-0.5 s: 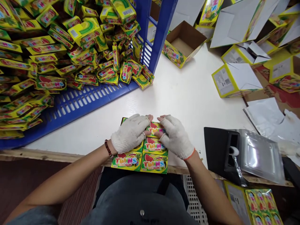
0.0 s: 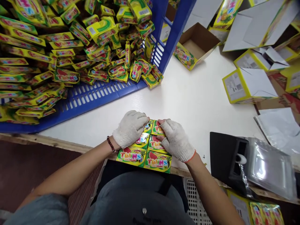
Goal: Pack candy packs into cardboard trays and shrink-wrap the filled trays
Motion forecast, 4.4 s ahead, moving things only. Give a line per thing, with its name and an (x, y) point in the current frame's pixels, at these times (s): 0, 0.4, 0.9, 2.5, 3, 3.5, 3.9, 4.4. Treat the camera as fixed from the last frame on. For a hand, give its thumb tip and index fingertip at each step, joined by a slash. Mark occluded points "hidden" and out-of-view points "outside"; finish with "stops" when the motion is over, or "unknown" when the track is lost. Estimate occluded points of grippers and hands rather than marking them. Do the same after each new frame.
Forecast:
filled candy tray: (146, 146) (144, 151) (146, 144) (162, 120) (160, 121) (176, 134) (156, 128) (154, 139)
clear plastic lid: hidden hidden hidden hidden (273, 157) (165, 124) (158, 128) (155, 138)
left hand: (144, 124)/(147, 124) (145, 126)/(146, 126) (139, 154)/(146, 132) (167, 140)/(170, 127) (167, 141)/(169, 128) (178, 129)/(195, 115) (179, 123)/(183, 114) (180, 140)/(182, 126)
right hand: (158, 135)/(156, 122) (150, 135)/(148, 131) (153, 152)/(157, 126) unknown

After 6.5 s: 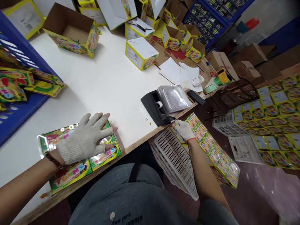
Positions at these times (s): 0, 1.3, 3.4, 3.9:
filled candy tray: (79, 155) (80, 156) (102, 116) (109, 111)
clear plastic lid: (78, 154) (80, 155) (102, 114) (108, 110)
left hand: (113, 144)/(114, 133) (101, 143)/(103, 128) (106, 138)/(105, 138) (108, 133)/(111, 135)
right hand: (173, 127)/(177, 130) (112, 142)/(113, 136) (167, 134)/(172, 138) (117, 128)/(121, 133)

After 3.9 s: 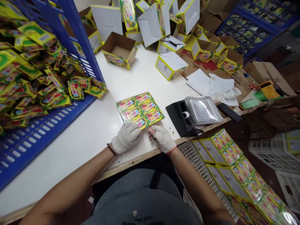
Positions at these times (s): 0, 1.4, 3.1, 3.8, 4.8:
filled candy tray: (140, 112) (140, 110) (139, 117) (136, 112) (133, 108)
clear plastic lid: (140, 111) (140, 108) (139, 116) (136, 111) (133, 107)
left hand: (137, 132)/(139, 134) (124, 110)/(126, 106) (131, 135)/(129, 137) (129, 134)/(125, 136) (132, 129)/(134, 131)
right hand: (147, 128)/(148, 134) (152, 109)/(158, 111) (146, 134)/(140, 127) (133, 134)/(126, 129) (208, 134)/(207, 138)

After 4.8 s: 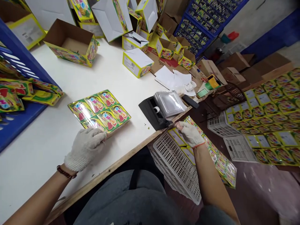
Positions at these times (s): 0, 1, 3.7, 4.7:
filled candy tray: (99, 114) (104, 116) (173, 144) (154, 140)
clear plastic lid: (99, 112) (104, 115) (173, 143) (154, 139)
yellow cardboard tray: (137, 63) (137, 63) (137, 63) (125, 67)
left hand: (102, 138)/(105, 140) (101, 141)/(107, 137) (111, 143)/(108, 138) (107, 144)/(112, 141)
right hand: (176, 126)/(176, 129) (110, 137)/(115, 141) (182, 142)/(183, 141) (121, 97)/(123, 96)

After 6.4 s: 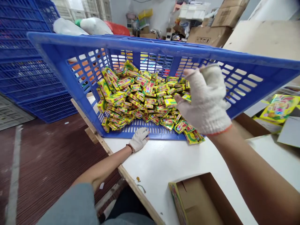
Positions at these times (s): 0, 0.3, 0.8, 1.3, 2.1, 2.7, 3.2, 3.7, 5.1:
yellow cardboard tray: (202, 203) (202, 203) (199, 203) (204, 208) (203, 211) (208, 218) (212, 222) (209, 219) (209, 219)
yellow candy pack: hidden hidden hidden hidden hidden hidden (163, 163) (201, 215) (183, 216)
yellow candy pack: hidden hidden hidden hidden (161, 188) (161, 188) (161, 188) (168, 189) (206, 190)
left hand: (146, 138)/(147, 134) (116, 118)/(112, 116) (112, 120)/(110, 116) (124, 133)/(123, 125) unknown
right hand: (178, 97)/(183, 76) (191, 153)/(186, 145) (209, 194)/(205, 181) (190, 202)/(187, 190) (177, 221)/(174, 204) outside/(176, 224) outside/(193, 204) (205, 220)/(196, 206) (208, 195)/(202, 184)

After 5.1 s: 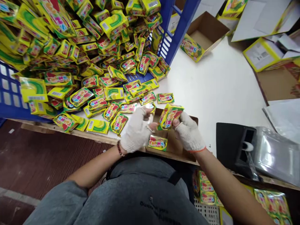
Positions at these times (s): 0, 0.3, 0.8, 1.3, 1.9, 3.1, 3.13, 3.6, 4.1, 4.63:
yellow candy pack: (170, 117) (159, 130) stops
yellow candy pack: (119, 123) (120, 122) (151, 116) (175, 113) (160, 119) stops
yellow candy pack: (137, 91) (137, 91) (137, 91) (137, 91) (137, 91) (135, 84) (134, 83) (176, 105) (181, 146) (175, 145)
left hand: (151, 121)/(149, 112) (123, 127)/(115, 119) (143, 123)/(149, 111) (167, 114)/(169, 110) (156, 113)/(159, 105) (135, 87)/(131, 90) (133, 85)/(130, 88) (165, 112)/(164, 107) (163, 156)/(156, 149) (148, 114)/(145, 107)
right hand: (171, 120)/(167, 114) (163, 126)/(158, 126) (162, 119)/(159, 114) (180, 119)/(182, 112) (166, 119)/(162, 117) (169, 118)/(161, 117) (169, 118)/(161, 117) (177, 112)/(171, 107) (174, 144)/(172, 140) (177, 147)/(173, 143)

